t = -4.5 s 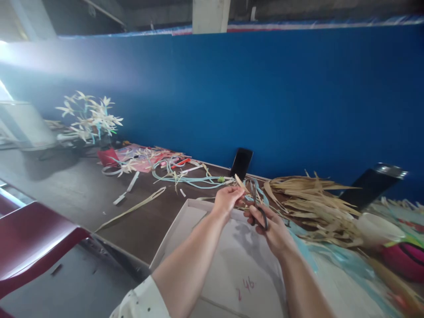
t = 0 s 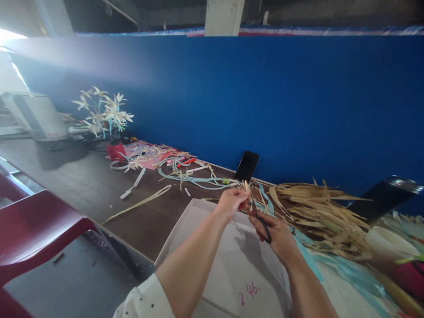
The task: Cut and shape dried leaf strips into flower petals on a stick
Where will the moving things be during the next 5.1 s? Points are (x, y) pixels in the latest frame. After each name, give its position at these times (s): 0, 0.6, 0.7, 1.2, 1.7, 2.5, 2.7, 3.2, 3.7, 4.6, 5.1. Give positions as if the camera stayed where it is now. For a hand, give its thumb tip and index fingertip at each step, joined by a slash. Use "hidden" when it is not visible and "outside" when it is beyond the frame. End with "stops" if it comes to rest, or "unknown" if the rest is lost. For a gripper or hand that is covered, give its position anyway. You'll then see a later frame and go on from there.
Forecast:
black-handled scissors: (257, 216) (258, 215) (258, 215) (259, 216) (260, 215) (278, 209) (280, 209) (287, 207) (280, 211) (263, 216) (263, 214)
dried leaf flower on a stick: (246, 190) (246, 190) (246, 190) (248, 194) (249, 195) (261, 216) (262, 216) (268, 215) (263, 207) (254, 203) (254, 203)
left hand: (252, 192)/(247, 196) (252, 192)/(247, 196) (252, 192)/(247, 196) (258, 200)/(252, 203) (258, 200)/(253, 203) (265, 224)/(261, 226) (263, 224)/(260, 223) (273, 215)/(268, 218) (263, 205)/(260, 207) (257, 199)/(255, 202) (257, 199)/(255, 202)
right hand: (251, 219)/(247, 216) (251, 218)/(247, 216) (250, 218)/(247, 216) (252, 218)/(247, 217) (252, 218)/(248, 215) (266, 212)/(267, 203) (268, 211)/(271, 204) (271, 209)/(277, 204) (270, 209)/(268, 203) (255, 215)/(251, 210) (257, 214)/(252, 210)

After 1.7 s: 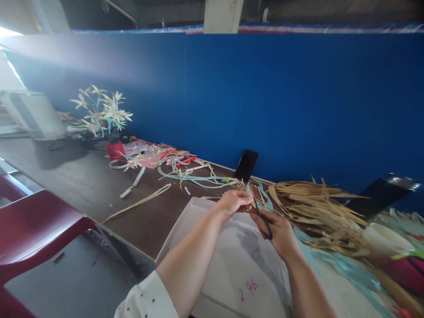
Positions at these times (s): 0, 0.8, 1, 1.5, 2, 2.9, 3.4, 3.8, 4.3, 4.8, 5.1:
black-handled scissors: (259, 213) (277, 207) (279, 207) (285, 205) (279, 208) (262, 214) (262, 212) (262, 211) (263, 212) (281, 206) (283, 207)
dried leaf flower on a stick: (248, 193) (260, 214) (261, 213) (267, 212) (262, 205) (253, 201) (253, 200) (253, 199) (254, 200) (264, 207) (267, 208)
left hand: (257, 198)/(252, 201) (264, 222)/(260, 223) (262, 221)/(259, 221) (272, 212)/(267, 216) (262, 203)/(259, 205) (256, 197)/(254, 200) (256, 197)/(254, 200) (256, 197)/(253, 199) (256, 196)/(254, 199) (267, 206)/(262, 208) (269, 211)/(264, 213)
right hand: (251, 215)/(248, 213) (265, 209)/(266, 201) (267, 209)/(270, 202) (270, 207)/(276, 201) (269, 206)/(267, 201) (254, 213)/(250, 208) (256, 212)/(251, 207) (255, 212)/(250, 208) (255, 213)/(251, 212) (270, 208)/(274, 198) (269, 208)/(273, 200)

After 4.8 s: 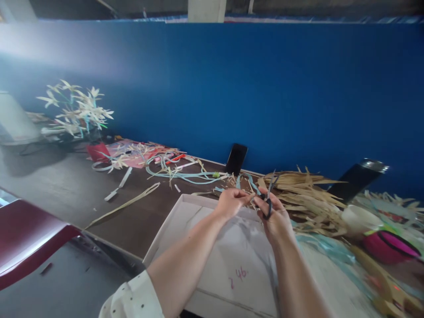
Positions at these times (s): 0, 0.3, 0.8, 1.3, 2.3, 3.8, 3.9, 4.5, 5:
black-handled scissors: (268, 196) (269, 197) (270, 197) (267, 198) (247, 207) (260, 199) stops
dried leaf flower on a stick: (252, 198) (254, 199) (253, 200) (252, 198) (234, 183) (240, 192) (240, 192) (243, 195) (244, 195)
left hand: (254, 197)/(250, 199) (256, 202)/(252, 204) (255, 199)/(251, 201) (252, 194)/(247, 198) (240, 187)/(239, 190) (245, 195)/(242, 197) (245, 196)/(242, 198) (246, 198)/(243, 199) (247, 193)/(246, 196)
right hand: (257, 199)/(261, 188) (256, 199)/(260, 191) (257, 197)/(261, 191) (255, 199)/(259, 191) (244, 209)/(238, 206) (249, 201)/(249, 193) stops

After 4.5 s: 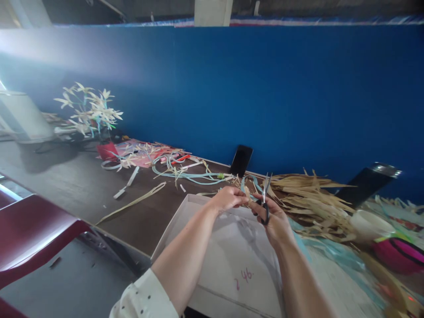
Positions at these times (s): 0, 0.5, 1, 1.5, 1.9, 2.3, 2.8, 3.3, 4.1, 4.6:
black-handled scissors: (264, 201) (264, 201) (262, 201) (265, 200) (266, 200) (261, 202) (248, 207) stops
dried leaf flower on a stick: (248, 196) (250, 197) (250, 197) (253, 196) (253, 196) (244, 189) (236, 179) stops
left hand: (252, 200)/(248, 201) (253, 195)/(252, 197) (252, 195)/(249, 197) (256, 197)/(251, 196) (254, 198)/(251, 197) (245, 188)/(243, 190) (239, 181)/(238, 185) stops
right hand: (252, 204)/(254, 194) (252, 204)/(253, 196) (251, 204)/(253, 195) (253, 202)/(256, 195) (255, 201)/(257, 195) (252, 203)/(250, 197) (243, 210)/(238, 204) (241, 209)/(238, 205) stops

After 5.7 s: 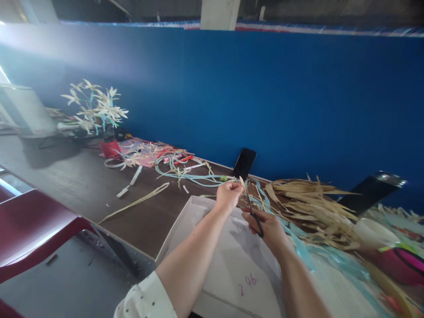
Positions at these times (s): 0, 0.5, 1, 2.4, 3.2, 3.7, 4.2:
black-handled scissors: (252, 211) (252, 211) (254, 211) (254, 211) (261, 208) (272, 205) (273, 205)
dried leaf flower on a stick: (241, 183) (241, 183) (243, 185) (245, 187) (250, 193) (257, 197) (259, 200)
left hand: (243, 187)/(243, 189) (244, 186)/(243, 189) (245, 188)/(244, 190) (250, 191)/(247, 194) (255, 195)/(251, 198) (259, 200)/(256, 200) (260, 196)/(258, 200)
right hand: (245, 212)/(242, 211) (245, 213)/(243, 211) (247, 211)/(243, 209) (247, 212)/(244, 212) (253, 208)/(250, 206) (261, 209)/(261, 196) (261, 208)/(262, 199)

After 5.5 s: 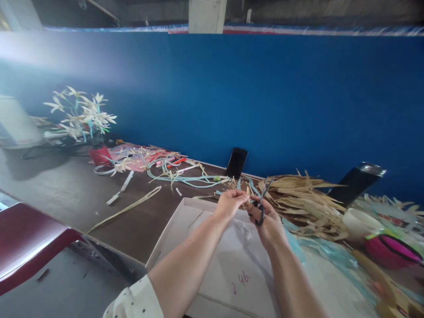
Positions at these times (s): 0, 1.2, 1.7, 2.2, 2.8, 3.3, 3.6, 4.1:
black-handled scissors: (260, 202) (258, 203) (258, 203) (262, 203) (268, 200) (276, 201) stops
dried leaf flower on a stick: (248, 196) (250, 197) (249, 197) (250, 198) (253, 204) (254, 203) stops
left hand: (250, 195)/(249, 197) (253, 195)/(253, 198) (252, 196)/(251, 196) (251, 197)/(250, 198) (253, 205)/(253, 210) (253, 200)/(254, 203) (260, 210)/(255, 209) (260, 207)/(256, 207)
right hand: (249, 205)/(250, 196) (248, 206)/(249, 200) (247, 207)/(249, 199) (250, 205)/(252, 194) (255, 202)/(261, 192) (263, 199)/(267, 194) stops

